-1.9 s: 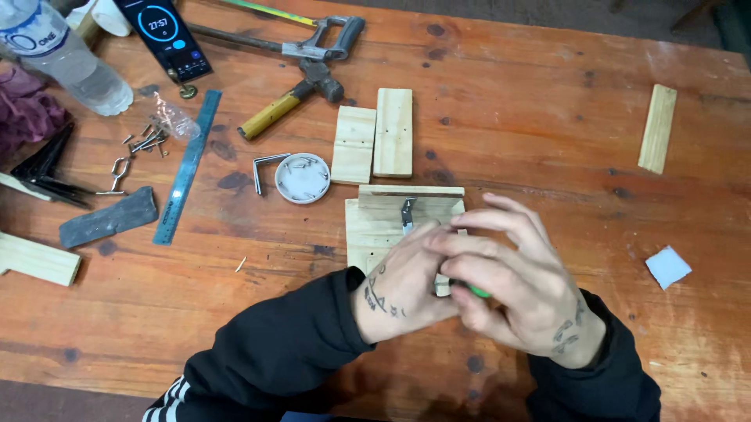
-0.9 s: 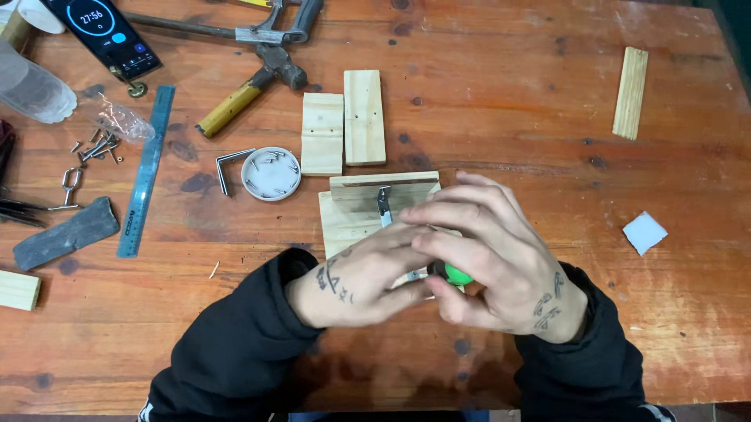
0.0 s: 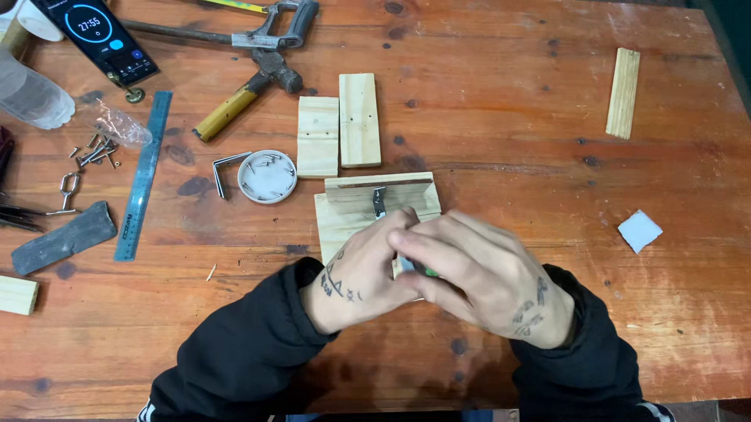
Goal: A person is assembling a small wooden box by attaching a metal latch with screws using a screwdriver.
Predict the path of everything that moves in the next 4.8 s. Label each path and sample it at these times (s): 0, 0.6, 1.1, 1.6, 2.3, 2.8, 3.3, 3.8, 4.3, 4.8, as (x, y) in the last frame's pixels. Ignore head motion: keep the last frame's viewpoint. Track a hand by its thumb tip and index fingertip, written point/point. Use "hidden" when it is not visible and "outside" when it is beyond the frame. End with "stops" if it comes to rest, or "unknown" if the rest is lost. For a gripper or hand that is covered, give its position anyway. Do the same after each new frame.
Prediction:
green and black screwdriver: (427, 270) (457, 247) (492, 233) (474, 227) (473, 221) (475, 220) (473, 221) (474, 221) (474, 222) (549, 286)
short pine plank with holes and a dark mark: (405, 272) (405, 272) (405, 272) (405, 272) (405, 272) (405, 272) (405, 272) (405, 272) (389, 276) (406, 283)
silver metal L-bracket: (406, 265) (406, 265) (406, 265) (406, 265) (406, 265) (267, 185) (207, 151) (219, 155) (207, 166) (207, 166)
left hand: (434, 276)/(406, 252) (416, 269)/(413, 260) (416, 266)/(403, 264) (316, 192)/(316, 184) (390, 220)/(395, 204) (317, 177)/(323, 175) (209, 154)/(190, 157) (221, 166)/(214, 142) (385, 293)/(387, 248) (383, 290)/(395, 256)
right hand: (409, 283)/(402, 236) (449, 266)/(415, 254) (490, 240)/(478, 210) (466, 240)/(451, 216) (465, 229)/(456, 197) (468, 229)/(458, 197) (466, 228)/(455, 196) (466, 230)/(455, 197) (468, 232)/(460, 199) (550, 309)/(559, 292)

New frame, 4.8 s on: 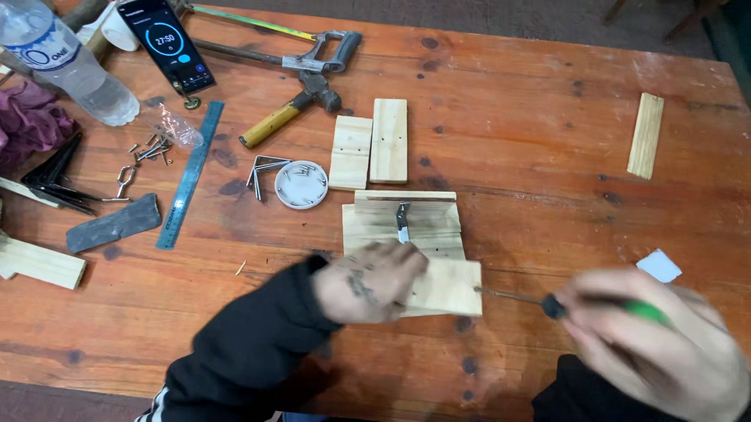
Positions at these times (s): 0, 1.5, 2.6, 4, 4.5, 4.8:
green and black screwdriver: (563, 306) (476, 209) (425, 211) (428, 195) (433, 201) (414, 213)
short pine plank with holes and a dark mark: (428, 287) (347, 139) stops
left hand: (398, 302)/(414, 270) (405, 245)/(407, 238) (407, 250)/(401, 239) (406, 252)/(402, 235) (431, 215)/(432, 199) (430, 222)/(421, 192)
right hand: (563, 328)/(573, 312) (468, 212)/(488, 167) (407, 198)/(397, 188) (447, 176)/(434, 162) (424, 202)/(420, 185) (413, 204)/(407, 193)

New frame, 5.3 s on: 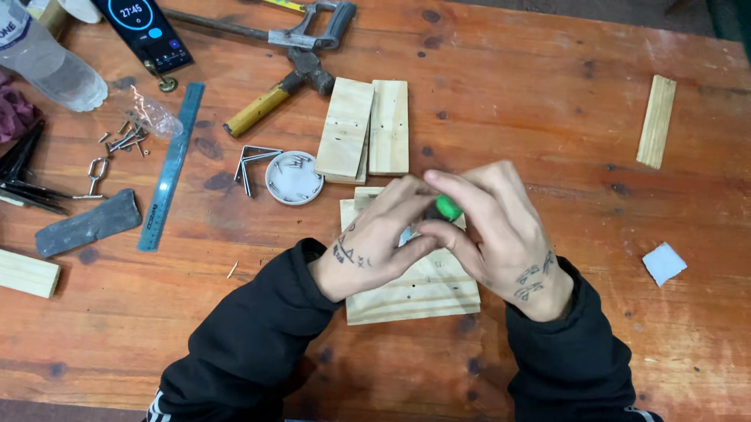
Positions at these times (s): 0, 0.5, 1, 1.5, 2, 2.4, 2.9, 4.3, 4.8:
green and black screwdriver: (441, 210) (432, 210) (445, 219) (445, 200) (442, 209) (451, 219) (452, 200) (463, 195) (451, 187)
left hand: (437, 233)/(440, 202) (433, 237)/(432, 209) (385, 289)/(412, 299) (414, 251)/(433, 242) (423, 227)/(428, 212) (434, 231)/(427, 223) (431, 212)/(424, 216) (437, 205)/(453, 203) (440, 206)/(432, 191)
right hand: (419, 225)/(435, 173) (439, 224)/(421, 206) (419, 226)/(430, 190) (425, 203)/(430, 153) (416, 222)/(432, 167) (440, 230)/(434, 186) (428, 197)/(436, 181) (426, 187)/(437, 175) (421, 188)/(429, 141)

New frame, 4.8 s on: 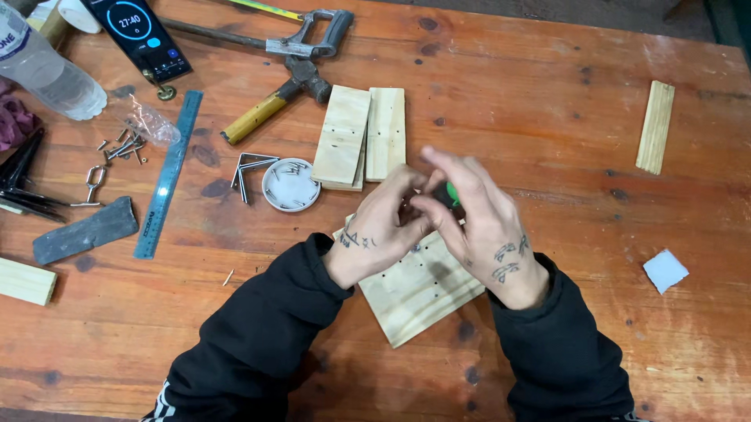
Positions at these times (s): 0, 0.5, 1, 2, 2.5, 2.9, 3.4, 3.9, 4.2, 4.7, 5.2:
green and black screwdriver: (447, 195) (450, 180) (445, 180) (440, 183) (420, 204) (440, 189) (436, 197) (445, 194) (435, 192) (446, 197) (444, 199)
left hand: (437, 213)/(429, 198) (433, 202)/(439, 190) (433, 204)/(439, 186) (434, 210)/(415, 196) (435, 216)/(418, 193) (439, 213)/(422, 196) (442, 213)/(441, 183) (442, 214)/(448, 190) (440, 212)/(430, 187) (437, 219)/(439, 190) (436, 221)/(437, 199)
right hand: (417, 196)/(423, 149) (435, 179)/(441, 123) (438, 185)/(437, 146) (416, 203)/(416, 172) (421, 207)/(413, 181) (430, 195)/(429, 161) (435, 201)/(426, 164) (446, 195)/(436, 161) (441, 193)/(429, 160) (432, 195)/(436, 164) (442, 200)/(434, 156)

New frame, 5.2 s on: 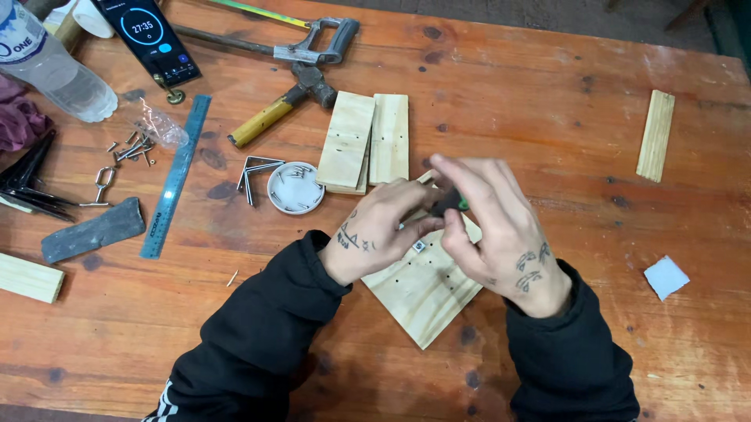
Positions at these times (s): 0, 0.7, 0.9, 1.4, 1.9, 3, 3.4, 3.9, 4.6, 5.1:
green and black screwdriver: (446, 203) (441, 207) (518, 211) (555, 198) (534, 195) (533, 193) (520, 196) (512, 198) (503, 200) (501, 199)
left hand: (438, 224)/(439, 202) (423, 223)/(415, 201) (437, 225)/(427, 209) (419, 231)/(410, 247) (426, 232)/(414, 243) (405, 234)/(408, 244) (401, 229)/(405, 235) (403, 231)/(406, 238) stops
right hand: (445, 203)/(437, 160) (415, 218)/(438, 162) (493, 207)/(552, 153) (529, 193)/(582, 143) (507, 195)/(544, 141) (507, 194)/(542, 140) (492, 201)/(522, 144) (482, 203)/(511, 147) (476, 206)/(502, 151) (474, 208)/(498, 150)

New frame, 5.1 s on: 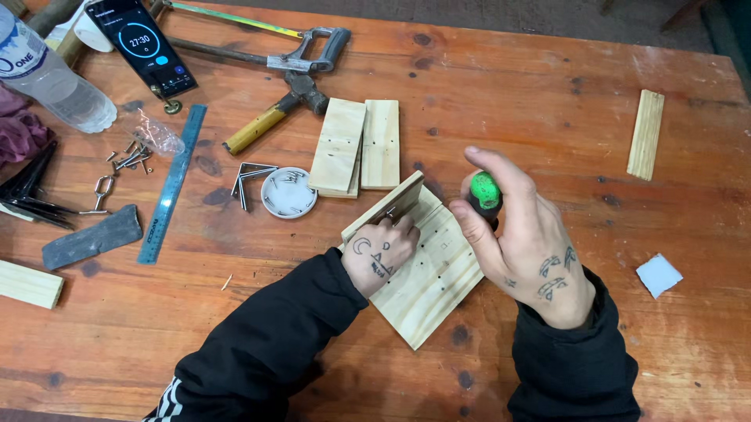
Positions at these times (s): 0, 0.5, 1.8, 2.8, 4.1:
green and black screwdriver: (483, 198) (485, 198) (492, 199) (521, 217) (438, 215)
short pine plank with holes: (384, 206) (384, 206) (404, 221) (407, 271) (408, 273)
silver metal L-bracket: (391, 217) (391, 217) (429, 238) (424, 261) (425, 262)
left hand: (400, 234)/(404, 242) (348, 192)/(366, 182) (407, 228)/(391, 182) (410, 270)/(408, 262) (404, 272)/(405, 267)
right hand: (458, 208)/(479, 151) (462, 208)/(482, 152) (466, 212)/(483, 154) (501, 215)/(556, 171) (411, 218)/(431, 180)

